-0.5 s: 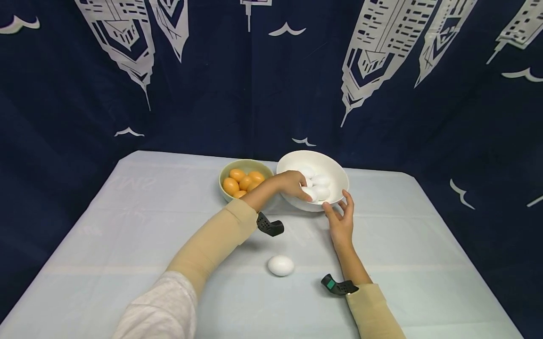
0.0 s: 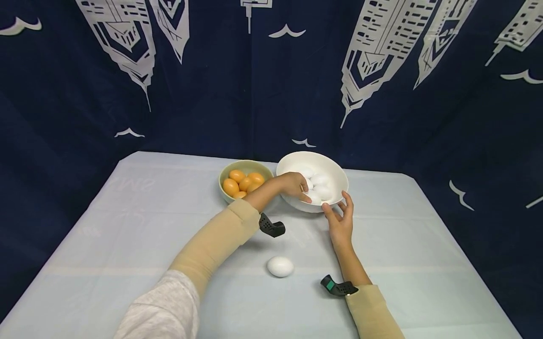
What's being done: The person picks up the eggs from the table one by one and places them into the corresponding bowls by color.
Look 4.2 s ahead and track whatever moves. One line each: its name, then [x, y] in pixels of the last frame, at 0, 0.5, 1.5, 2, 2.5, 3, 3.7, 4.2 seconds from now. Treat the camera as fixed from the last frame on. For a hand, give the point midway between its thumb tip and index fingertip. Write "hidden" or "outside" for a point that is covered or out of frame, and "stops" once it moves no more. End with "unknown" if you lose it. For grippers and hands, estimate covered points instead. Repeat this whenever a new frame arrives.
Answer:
left hand: [314, 197] [313, 196] [302, 235] [298, 252] [294, 265] [292, 270] [292, 269] [294, 262]

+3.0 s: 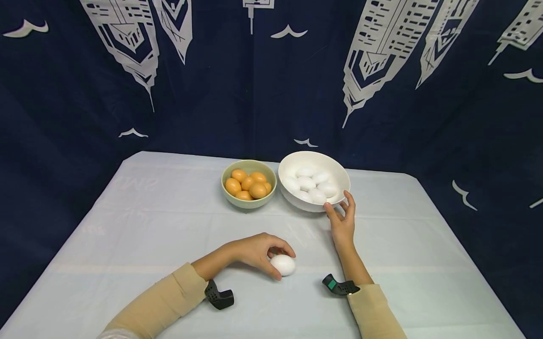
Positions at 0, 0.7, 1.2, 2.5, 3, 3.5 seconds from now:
white egg: [283, 265] [283, 265] [285, 258] [303, 196] [306, 186] [308, 185]
left hand: [293, 269] [293, 268] [296, 261] [314, 199] [317, 186] [320, 186]

